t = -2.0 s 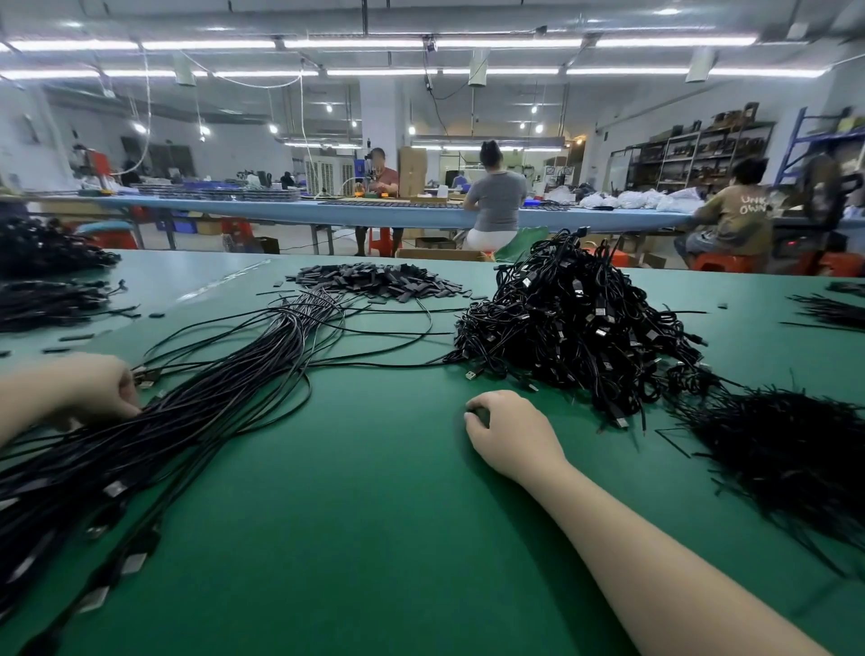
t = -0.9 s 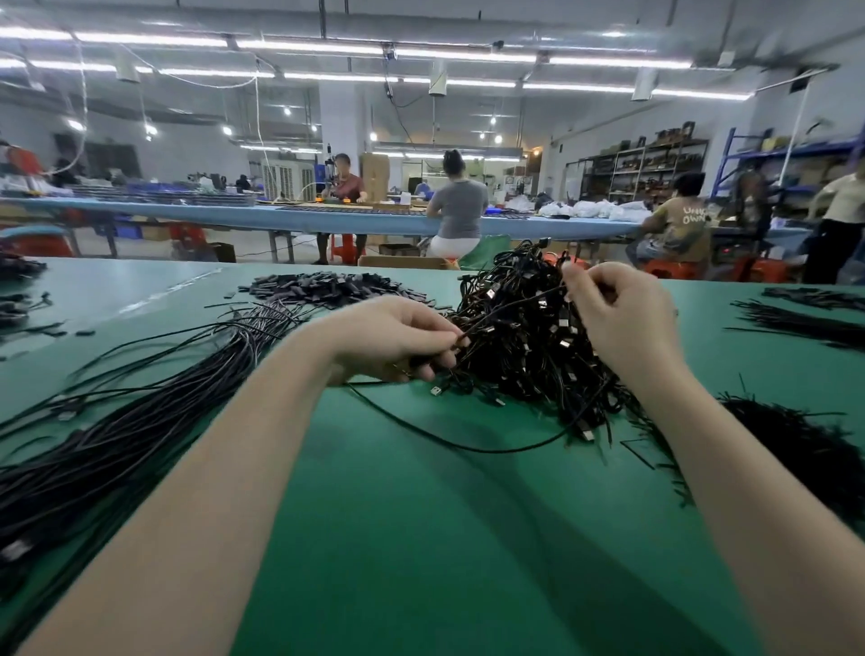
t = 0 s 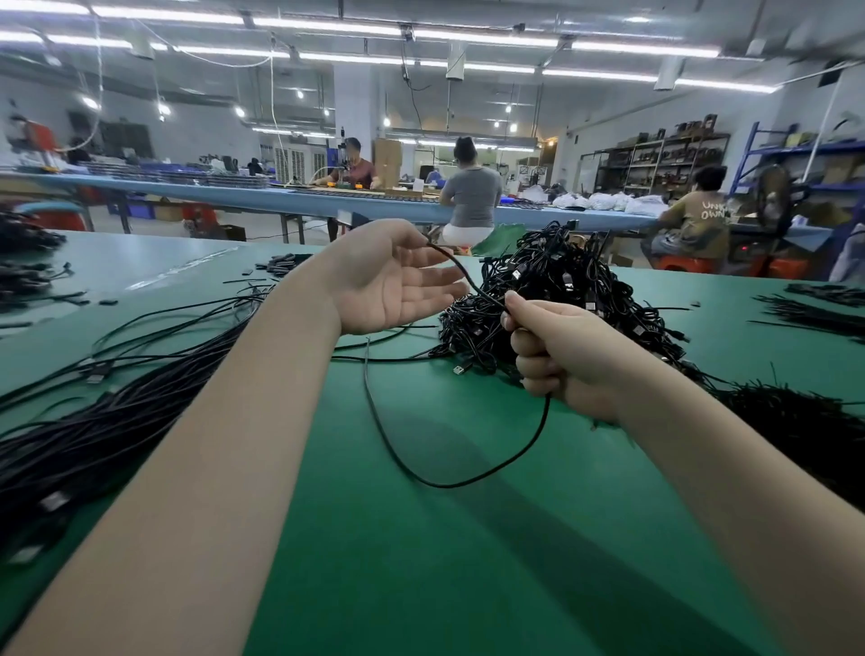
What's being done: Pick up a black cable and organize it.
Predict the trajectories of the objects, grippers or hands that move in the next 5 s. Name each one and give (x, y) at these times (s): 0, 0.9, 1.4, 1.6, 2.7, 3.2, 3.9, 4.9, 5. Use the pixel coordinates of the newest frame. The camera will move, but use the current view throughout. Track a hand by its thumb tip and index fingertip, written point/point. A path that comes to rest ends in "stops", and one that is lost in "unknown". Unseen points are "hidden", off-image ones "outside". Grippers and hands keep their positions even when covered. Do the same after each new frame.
black USB cable: (487, 472) (451, 251) (447, 264) (411, 242) (468, 305) (485, 308) (515, 295) (441, 274) (441, 274)
left hand: (427, 252)/(456, 260) (433, 197)/(479, 224) (455, 213)/(499, 248) (422, 162)/(471, 180) (490, 248)/(499, 273) (501, 246)/(514, 269) (497, 287)/(503, 269) (425, 287)/(431, 310) (426, 286)/(432, 309)
right hand: (502, 292)/(511, 327) (476, 305)/(449, 328) (480, 286)/(460, 319) (460, 370)/(461, 409) (489, 298)/(480, 321) (496, 283)/(470, 317) (512, 308)/(521, 337) (718, 411)/(734, 405) (726, 418)/(746, 410)

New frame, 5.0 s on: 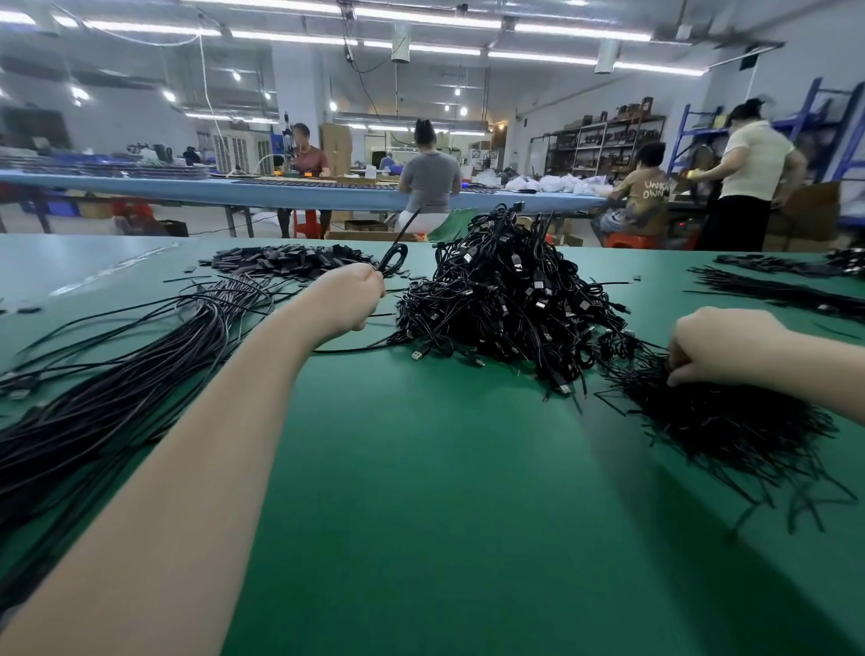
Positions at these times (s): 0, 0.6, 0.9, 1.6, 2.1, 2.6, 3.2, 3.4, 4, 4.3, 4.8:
black USB cable: (391, 261) (411, 256) (414, 265) (462, 283) (516, 268) (413, 233) (432, 231) (432, 230) (416, 244) (416, 254) (415, 263)
black twist tie: hidden (646, 352) (635, 349) (453, 271) (495, 271) (425, 251) (418, 254) (420, 254) (427, 239) (430, 241) (430, 254)
left hand: (376, 274)/(384, 297) (396, 268)/(399, 291) (397, 272)/(401, 299) (466, 297)/(445, 312) (500, 284)/(478, 311) (409, 232)/(415, 259) (416, 230)/(421, 245) (415, 230)/(420, 245) (414, 212)/(421, 255) (424, 204)/(450, 239) (412, 288)/(423, 260)
right hand: (662, 381)/(678, 373) (641, 359)/(659, 347) (643, 355)/(634, 346) (451, 258)/(446, 241) (490, 259)/(481, 241) (415, 248)/(431, 255) (417, 250)/(419, 266) (419, 256)/(423, 262) (438, 253)/(439, 263) (439, 242)/(436, 257) (432, 252)/(422, 250)

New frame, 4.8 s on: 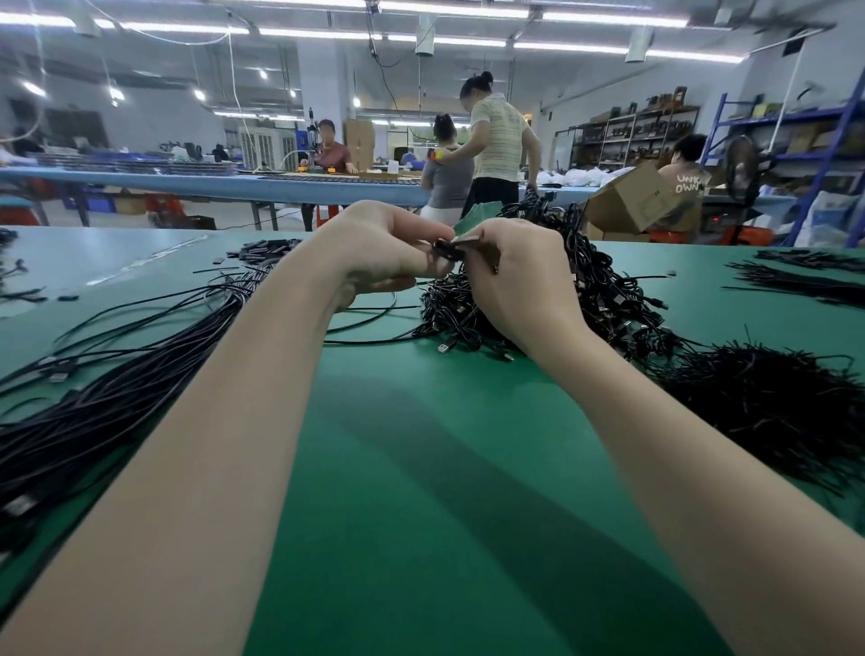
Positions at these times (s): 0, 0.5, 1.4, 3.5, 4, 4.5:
left hand: (445, 276)/(456, 247) (446, 237)/(440, 234) (442, 238)/(435, 218) unknown
right hand: (466, 238)/(454, 236) (471, 234)/(465, 242) (476, 241)/(474, 248) (441, 383)/(446, 385) (443, 383)/(439, 381) (456, 299)/(492, 245)

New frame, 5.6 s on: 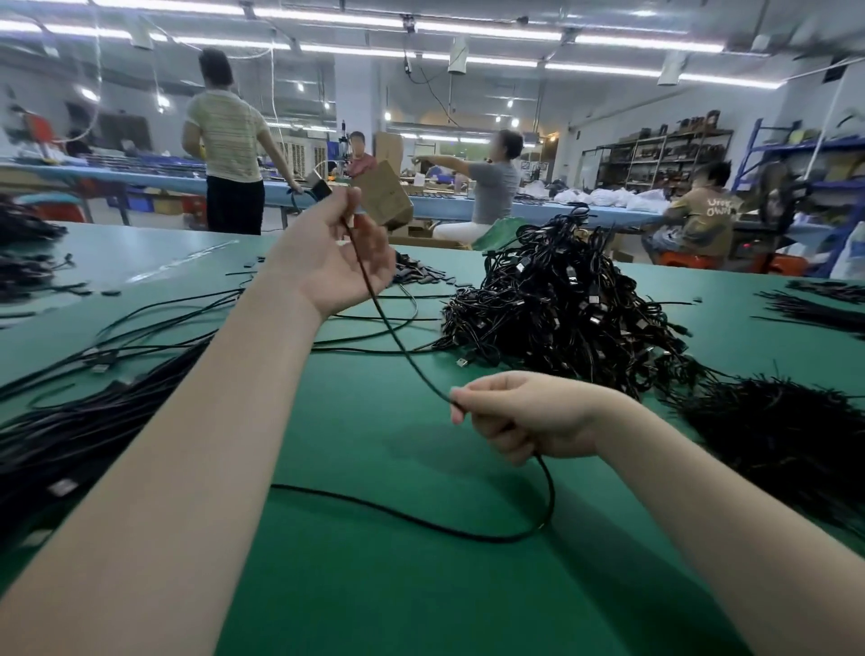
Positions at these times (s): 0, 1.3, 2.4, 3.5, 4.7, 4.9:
black USB cable: (541, 467) (384, 197) (472, 298) (511, 325) (487, 355) (485, 351)
left hand: (357, 188)/(365, 200) (388, 107)/(431, 112) (482, 251)/(497, 281) (461, 333)/(485, 246) (476, 362)/(466, 392) (476, 361)/(465, 390)
right hand: (449, 390)/(458, 420) (444, 351)/(440, 384) (482, 306)/(469, 311) (509, 338)/(526, 367) (736, 429)/(741, 414) (725, 373)/(739, 374)

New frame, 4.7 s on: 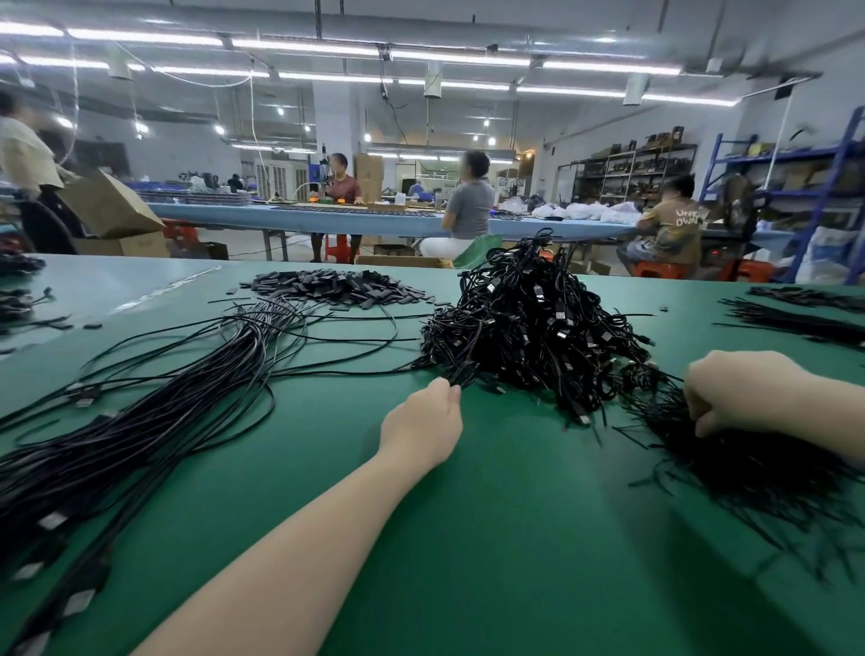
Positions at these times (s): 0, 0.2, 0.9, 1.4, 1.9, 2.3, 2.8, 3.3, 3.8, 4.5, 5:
black USB cable: (461, 375) (459, 371) (468, 378) (505, 408) (474, 344) (442, 348) (449, 340) (449, 343) (454, 353) (440, 352) (452, 359)
black twist tie: hidden (674, 385) (479, 377) (492, 394) (473, 365) (445, 358) (449, 355) (459, 336) (456, 337) (449, 341) (459, 340)
left hand: (451, 381)/(442, 410) (450, 380)/(441, 409) (468, 389)/(446, 406) (488, 415)/(471, 407) (463, 349)/(473, 374) (428, 342)/(435, 357) (435, 336)/(441, 349) (436, 302)/(452, 334) (433, 370)/(464, 330) (450, 332)/(443, 327) (445, 359)/(463, 327)
right hand: (690, 432)/(694, 419) (677, 382)/(688, 382) (471, 364)/(476, 362) (490, 398)/(500, 402) (466, 358)/(475, 362) (446, 346)/(445, 361) (452, 351)/(450, 357) (470, 332)/(474, 339) (466, 344)/(461, 351) (460, 339)/(460, 345) (466, 341)/(459, 343)

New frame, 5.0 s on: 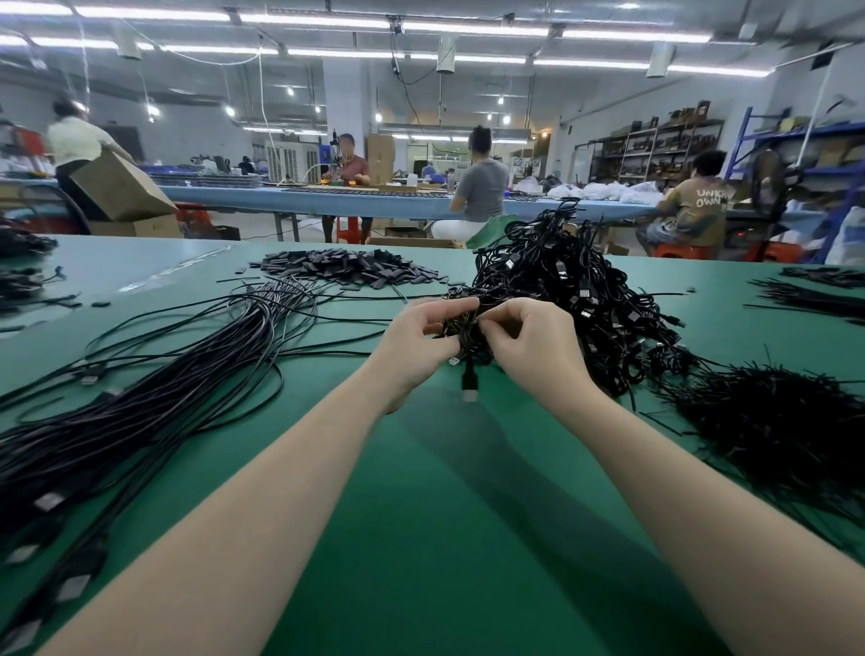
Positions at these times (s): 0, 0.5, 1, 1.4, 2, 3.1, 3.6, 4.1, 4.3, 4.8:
black USB cable: (469, 338) (477, 310) (481, 324) (466, 333) (540, 167) hidden hidden hidden hidden hidden
black USB cable: hidden hidden hidden hidden hidden (86, 409) (243, 309) (507, 141) (432, 288) (569, 96)
left hand: (462, 338)/(481, 303) (467, 325)/(472, 322) (469, 326)/(493, 308) (473, 305)/(463, 298) (431, 376)/(445, 379) (51, 433)/(39, 429) unknown
right hand: (485, 319)/(477, 321) (490, 323)/(478, 326) (509, 316)/(498, 311) (492, 320)/(482, 322) (569, 143)/(579, 166) (446, 395)/(443, 392) (446, 395)/(442, 391) (519, 196)/(471, 210) (504, 193)/(480, 234) (605, 121)/(577, 174)

